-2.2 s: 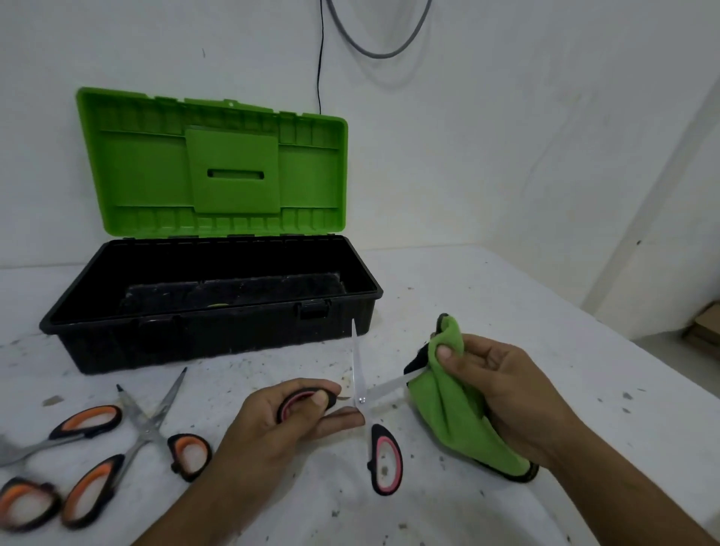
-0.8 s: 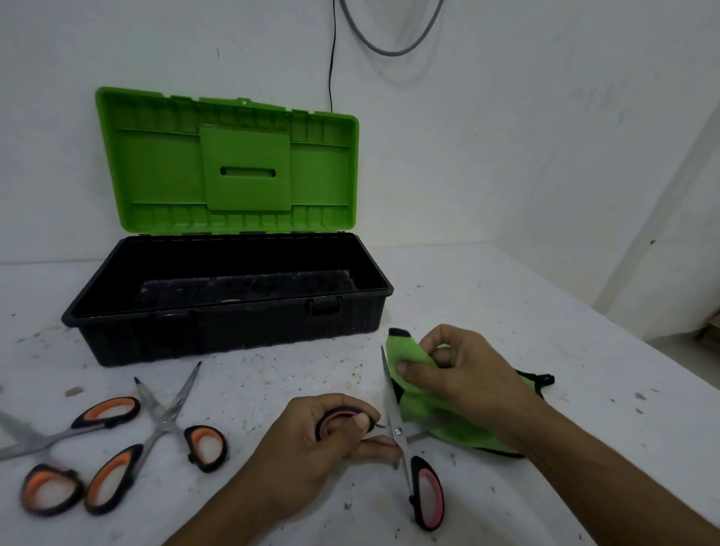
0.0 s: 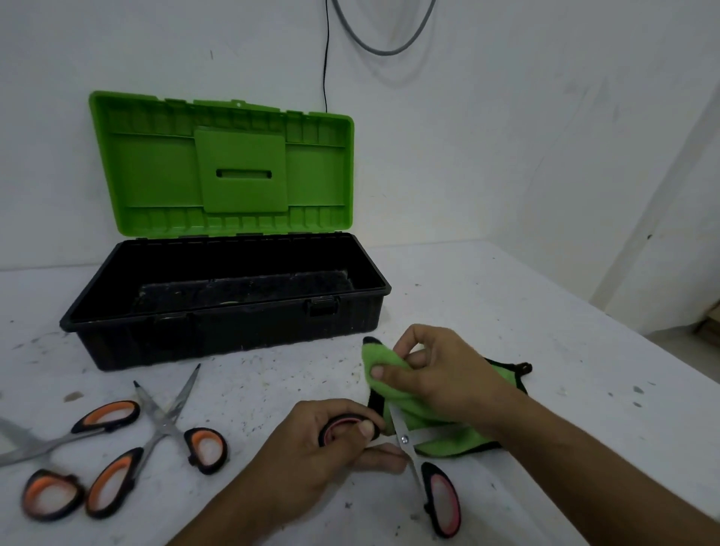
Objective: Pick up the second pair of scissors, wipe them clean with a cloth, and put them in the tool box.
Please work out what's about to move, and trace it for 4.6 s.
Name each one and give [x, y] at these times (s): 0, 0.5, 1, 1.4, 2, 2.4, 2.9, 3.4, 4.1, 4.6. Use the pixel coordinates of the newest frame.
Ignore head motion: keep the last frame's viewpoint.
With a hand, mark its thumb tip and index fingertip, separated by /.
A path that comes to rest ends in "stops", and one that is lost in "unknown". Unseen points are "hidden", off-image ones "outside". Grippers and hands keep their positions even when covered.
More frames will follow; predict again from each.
pink and black handled scissors: [404, 440] [389, 416] [374, 403] [377, 396] [365, 403] [377, 413] [368, 402] [360, 379] [347, 304] [265, 242]
green cloth with black trim: [439, 417] [437, 400] [487, 363] [488, 379] [475, 385] [468, 385] [477, 373] [503, 372] [487, 367] [487, 367]
left hand: [370, 423]/[387, 428] [356, 405]/[368, 404] [340, 393]/[355, 392] [341, 392]/[358, 389] [346, 396]/[361, 390] [350, 405]/[365, 403] [334, 394]/[349, 391] [322, 384]/[339, 378] [314, 320]/[341, 313] [247, 264]/[282, 291]
right hand: [368, 369]/[395, 366] [405, 365]/[428, 360] [464, 413]/[441, 376] [421, 389]/[416, 374] [394, 399]/[377, 378] [396, 409]/[383, 387] [466, 384]/[460, 381] [462, 399]/[448, 385] [371, 340]/[356, 347] [271, 272]/[248, 288]

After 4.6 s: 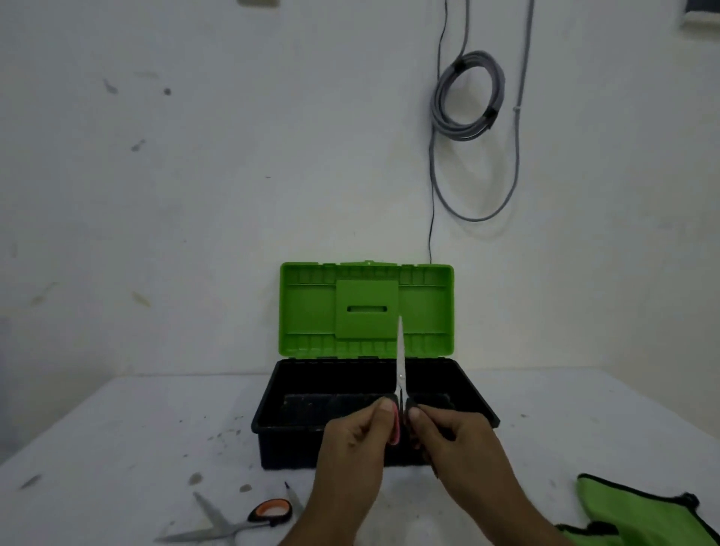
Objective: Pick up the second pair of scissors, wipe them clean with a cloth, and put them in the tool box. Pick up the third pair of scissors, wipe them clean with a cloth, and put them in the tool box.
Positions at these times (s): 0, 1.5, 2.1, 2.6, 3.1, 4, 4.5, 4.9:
pink and black handled scissors: [401, 383] [321, 409] stops
green cloth with black trim: [639, 518] [639, 518] [639, 518] [639, 518] [639, 518] [639, 518] outside outside
orange and black handled scissors: [297, 503] [297, 503] [297, 503] [309, 531] [373, 540] [508, 540] [483, 537] outside
left hand: [392, 401]/[414, 423] [277, 400]/[281, 396] [280, 501]/[284, 492] [282, 530]/[293, 508] [345, 539]/[350, 533] outside outside outside
right hand: [407, 407]/[393, 419] [349, 402]/[351, 399] [333, 490]/[335, 486] [335, 545]/outside outside outside/[590, 505] [621, 513]/[623, 528] [584, 523]/outside

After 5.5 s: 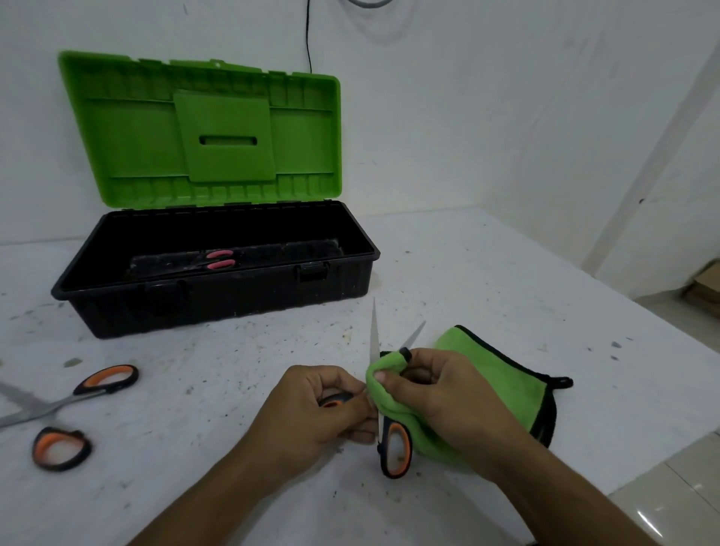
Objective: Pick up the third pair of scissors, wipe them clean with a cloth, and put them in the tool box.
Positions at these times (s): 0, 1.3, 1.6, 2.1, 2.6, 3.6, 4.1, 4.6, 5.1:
green cloth with black trim: [484, 394] [458, 390] [460, 396] [490, 383] [509, 376] [493, 370] [471, 361] [437, 347] [445, 350]
orange and black handled scissors: [378, 383] [371, 386] [377, 388] [377, 391] [374, 389] [376, 399] stops
left hand: [378, 395]/[379, 400] [370, 394]/[368, 402] [371, 396]/[369, 402] [375, 400]/[373, 407] [371, 397]/[370, 405] [369, 405]/[371, 415] stops
right hand: [377, 372]/[372, 372] [443, 321]/[427, 321] [419, 337]/[406, 337] [406, 390]/[392, 362] [424, 369]/[410, 343] [427, 392]/[383, 351] [435, 362]/[389, 324] [439, 367]/[396, 322] [424, 371]/[404, 342]

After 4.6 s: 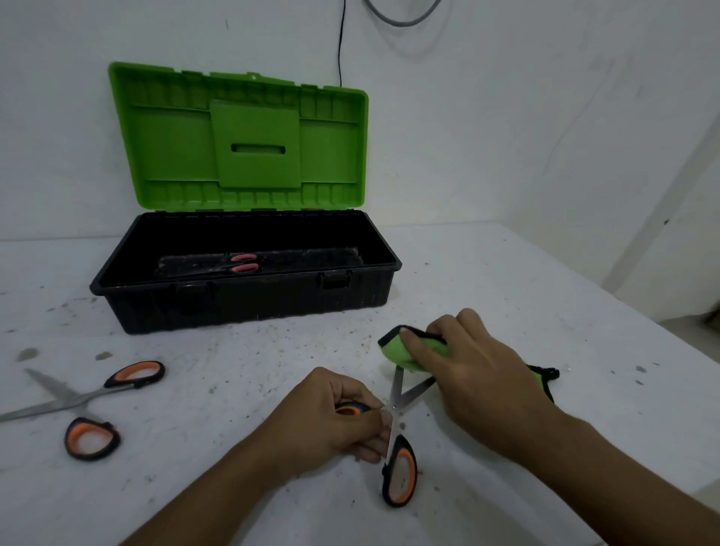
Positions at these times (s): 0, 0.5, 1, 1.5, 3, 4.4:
green cloth with black trim: [450, 360] [463, 364] [462, 363] [495, 390] [507, 386] [505, 396]
orange and black handled scissors: [395, 409] [399, 412] [400, 412] [394, 413] [391, 395] [381, 381]
left hand: [390, 416]/[391, 426] [393, 418]/[394, 428] [395, 416]/[396, 426] [395, 423]/[398, 432] [386, 396]/[393, 415] [370, 373]/[375, 402]
right hand: [458, 381]/[417, 333] [443, 384]/[424, 354] [443, 351]/[447, 369] [408, 406]/[415, 415] [461, 404]/[425, 359] [420, 415]/[384, 383]

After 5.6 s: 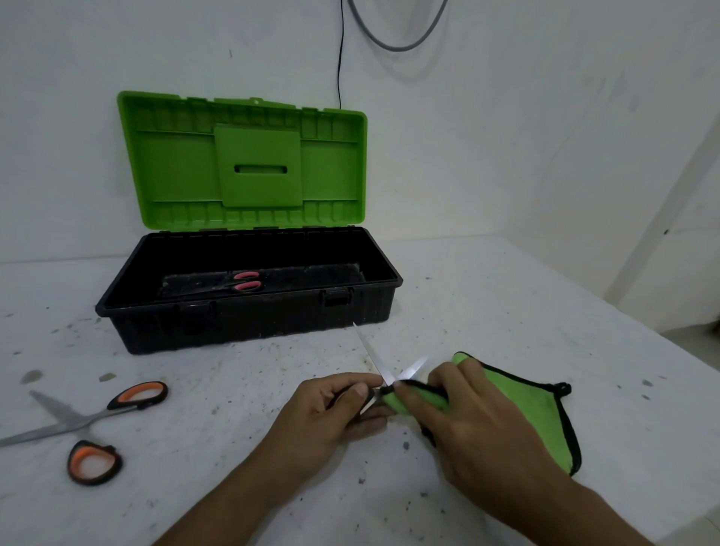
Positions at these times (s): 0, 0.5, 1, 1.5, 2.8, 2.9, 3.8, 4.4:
green cloth with black trim: [512, 408] [518, 401] [533, 390] [522, 420] [463, 447] [457, 431] [502, 407] [514, 398]
orange and black handled scissors: [391, 385] [399, 385] [405, 385] [398, 358] [382, 368] [383, 370] [393, 385] [390, 398]
left hand: [364, 387]/[387, 381] [365, 387]/[389, 383] [369, 387]/[393, 388] [377, 378]/[382, 380] [394, 399]/[385, 369] [393, 397]/[385, 378] [389, 417]/[388, 403] [397, 417]/[388, 413]
right hand: [437, 433]/[405, 380] [447, 405]/[420, 370] [477, 364]/[460, 332] [412, 379]/[399, 368] [417, 382]/[409, 373] [438, 362]/[426, 357] [426, 409]/[383, 383] [457, 407]/[414, 355]

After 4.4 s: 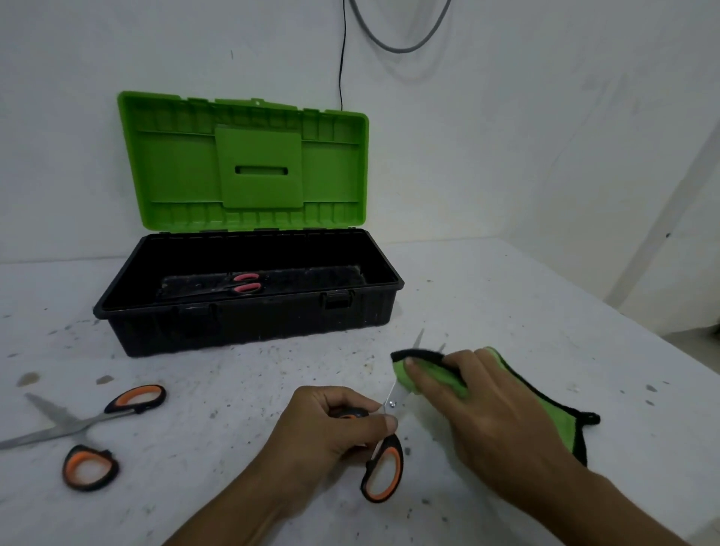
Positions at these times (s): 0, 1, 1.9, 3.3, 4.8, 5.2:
green cloth with black trim: [518, 405] [511, 434] [475, 412] [515, 409] [474, 402] [474, 426]
orange and black handled scissors: [391, 404] [390, 405] [388, 408] [401, 434] [395, 432] [394, 422]
left hand: [398, 424]/[389, 420] [396, 422]/[389, 427] [396, 424]/[387, 428] [395, 439]/[402, 444] [400, 433]/[398, 439] [394, 430]/[393, 433]
right hand: [459, 413]/[416, 360] [403, 401]/[413, 410] [467, 329]/[487, 318] [422, 440]/[430, 423] [409, 335]/[413, 342] [416, 401]/[417, 382]

